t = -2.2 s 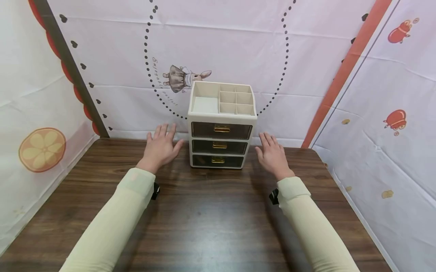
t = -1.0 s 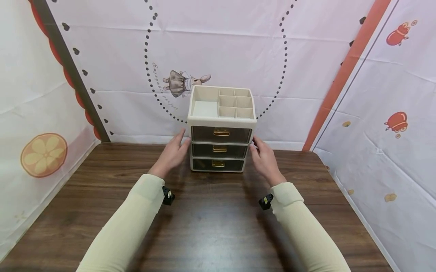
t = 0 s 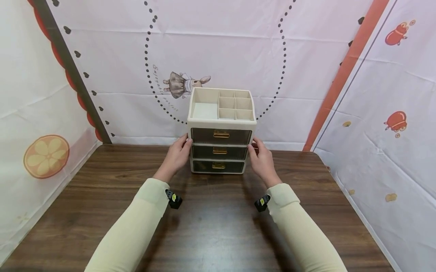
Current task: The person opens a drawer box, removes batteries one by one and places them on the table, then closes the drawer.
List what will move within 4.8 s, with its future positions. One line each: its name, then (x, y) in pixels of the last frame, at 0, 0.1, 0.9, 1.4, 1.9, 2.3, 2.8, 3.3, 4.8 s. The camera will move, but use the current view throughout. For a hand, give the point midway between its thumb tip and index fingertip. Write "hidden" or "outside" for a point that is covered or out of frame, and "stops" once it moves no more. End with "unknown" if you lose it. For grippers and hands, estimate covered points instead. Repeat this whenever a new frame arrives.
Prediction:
translucent drawer with gold handle: (221, 136) (221, 136) (221, 136) (221, 136) (221, 136) (221, 136) (221, 136) (221, 136) (212, 143)
left hand: (187, 134) (187, 135) (185, 141) (185, 144) stops
right hand: (247, 140) (247, 140) (246, 146) (246, 148) (249, 149) (238, 150) (223, 149) (216, 146) (215, 145)

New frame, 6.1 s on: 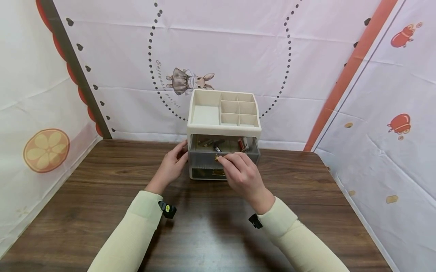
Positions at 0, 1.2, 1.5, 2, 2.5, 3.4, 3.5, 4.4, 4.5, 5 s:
translucent drawer with gold handle: (223, 153) (224, 161) stops
black and blue battery: (217, 148) (217, 148) (217, 148) (217, 148) (217, 148) (217, 148) (217, 148) (217, 148) (217, 148) (212, 161)
right hand: (218, 160) (219, 176) (219, 179) (219, 183) (220, 177) (217, 158) (217, 158) (213, 160) (214, 163) (216, 166)

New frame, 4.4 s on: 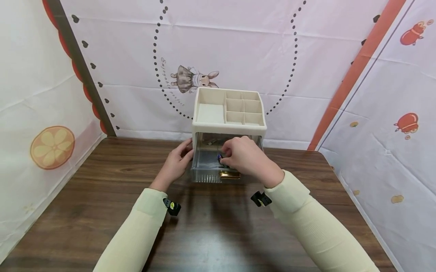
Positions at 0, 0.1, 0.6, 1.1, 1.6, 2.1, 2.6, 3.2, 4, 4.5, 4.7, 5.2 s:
black and blue battery: (221, 160) (221, 160) (222, 160) (221, 159) (222, 158) (227, 151) (235, 149) (251, 143) (261, 137) (272, 134) (276, 134) (278, 139)
right hand: (218, 158) (219, 161) (221, 164) (224, 160) (225, 160) (227, 152) (233, 150) (247, 146) (259, 139) (268, 136) (272, 135) (275, 140)

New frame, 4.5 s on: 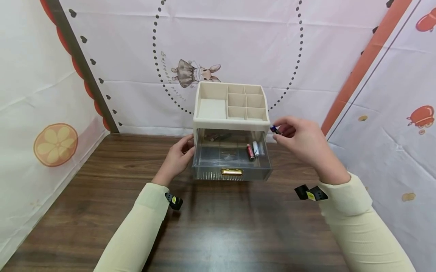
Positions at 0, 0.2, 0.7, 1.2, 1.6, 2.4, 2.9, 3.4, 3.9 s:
black and blue battery: (275, 130) (279, 130) (282, 135) (279, 142) (276, 144) (270, 150) hidden hidden hidden
right hand: (271, 132) (275, 131) (278, 136) (276, 143) (274, 145) (268, 152) (265, 156) (262, 160) (260, 166)

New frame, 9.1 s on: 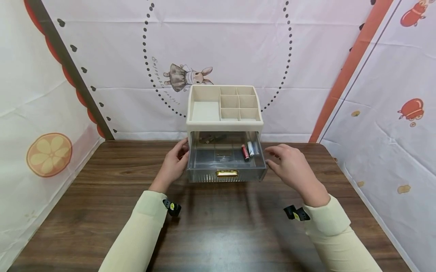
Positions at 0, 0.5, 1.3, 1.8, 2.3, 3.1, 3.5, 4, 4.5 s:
red battery: (245, 153) (245, 153) (245, 153) (245, 153) (245, 153) hidden hidden (231, 155) (230, 150)
right hand: (264, 157) (268, 149) (254, 143) (244, 142) (239, 145) (239, 151) (237, 152) (232, 157) (232, 153)

